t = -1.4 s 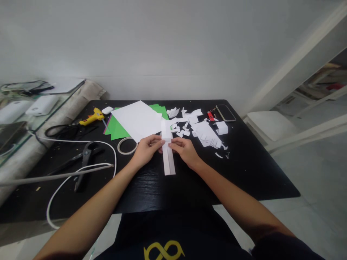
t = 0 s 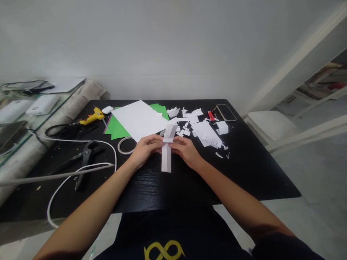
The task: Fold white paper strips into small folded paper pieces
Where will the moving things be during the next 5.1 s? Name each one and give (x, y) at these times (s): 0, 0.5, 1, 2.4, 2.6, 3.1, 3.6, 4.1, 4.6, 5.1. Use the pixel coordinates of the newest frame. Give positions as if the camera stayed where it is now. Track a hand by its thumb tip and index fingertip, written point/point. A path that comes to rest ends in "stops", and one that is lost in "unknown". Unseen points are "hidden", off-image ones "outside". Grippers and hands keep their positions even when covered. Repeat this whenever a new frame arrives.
long creased white paper strip: (167, 146) (168, 151) (169, 151) (166, 152) (165, 153) (164, 153) (166, 154) (165, 153) (163, 151) (165, 149)

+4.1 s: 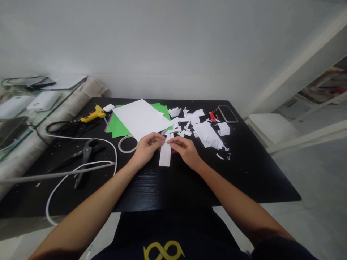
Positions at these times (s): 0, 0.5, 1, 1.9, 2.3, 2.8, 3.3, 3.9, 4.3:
long creased white paper strip: (165, 152) (163, 151) (166, 149) (167, 147) (167, 147) (163, 146) (163, 148) (164, 144) (166, 146)
right hand: (169, 144)/(168, 143) (169, 149)/(167, 144) (170, 147)/(169, 143) (170, 144)/(170, 141) (170, 144)/(170, 141) (175, 138)/(173, 134) (174, 137)/(173, 137) (172, 142)/(173, 134) (169, 144)/(171, 141)

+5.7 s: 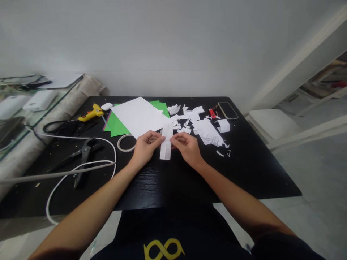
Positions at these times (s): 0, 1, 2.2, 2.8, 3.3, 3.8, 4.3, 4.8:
left hand: (164, 138)/(162, 139) (165, 138)/(162, 138) (165, 139)/(165, 146) (166, 140)/(167, 143) (167, 140)/(165, 144) (168, 143)/(164, 147) (170, 144)/(166, 148) (171, 146)/(169, 150)

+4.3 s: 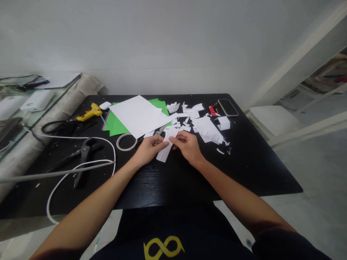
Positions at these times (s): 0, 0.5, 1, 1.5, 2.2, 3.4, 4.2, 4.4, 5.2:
left hand: (169, 143)/(166, 146) (171, 145)/(168, 148) (169, 141)/(167, 145) (166, 140)/(166, 143) (167, 138)/(164, 143) (164, 138)/(162, 143) (167, 140)/(166, 137) (167, 140)/(163, 139) (159, 137)/(158, 135)
right hand: (168, 138)/(171, 139) (167, 139)/(169, 140) (169, 136)/(172, 139) (169, 135)/(174, 139) (169, 135)/(174, 141) (164, 144)/(166, 136) (168, 137)/(168, 138) (167, 138)/(168, 138) (171, 136)/(172, 132)

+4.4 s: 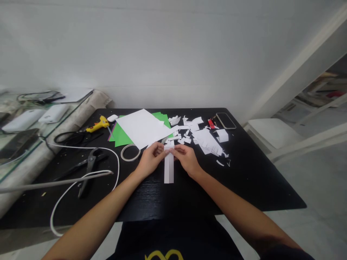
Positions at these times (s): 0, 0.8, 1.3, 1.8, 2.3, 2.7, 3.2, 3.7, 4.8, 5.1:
long creased white paper strip: (169, 160) (174, 153) (172, 154) (170, 153) (169, 154) (169, 154) (169, 155) (166, 158) stops
left hand: (169, 151)/(165, 149) (162, 148)/(161, 146) (160, 146)/(158, 143) (159, 145)/(157, 143) (158, 145)/(156, 142) (159, 145)/(156, 142) (163, 146)/(157, 143) (166, 148)/(161, 145) (167, 148)/(165, 151) (167, 148)/(165, 150)
right hand: (169, 149)/(170, 149) (173, 147)/(174, 143) (173, 148)/(173, 144) (173, 146)/(174, 145) (173, 147)/(173, 145) (173, 147)/(173, 145) (173, 147)/(175, 145) (170, 150)/(171, 147) stops

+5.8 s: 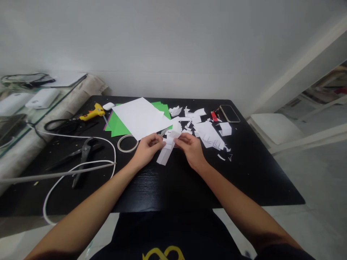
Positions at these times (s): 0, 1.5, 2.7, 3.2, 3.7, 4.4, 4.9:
right hand: (173, 139)/(175, 137) (171, 142)/(172, 139) (170, 143)/(172, 138) (172, 141)/(172, 137) (170, 141)/(170, 139) stops

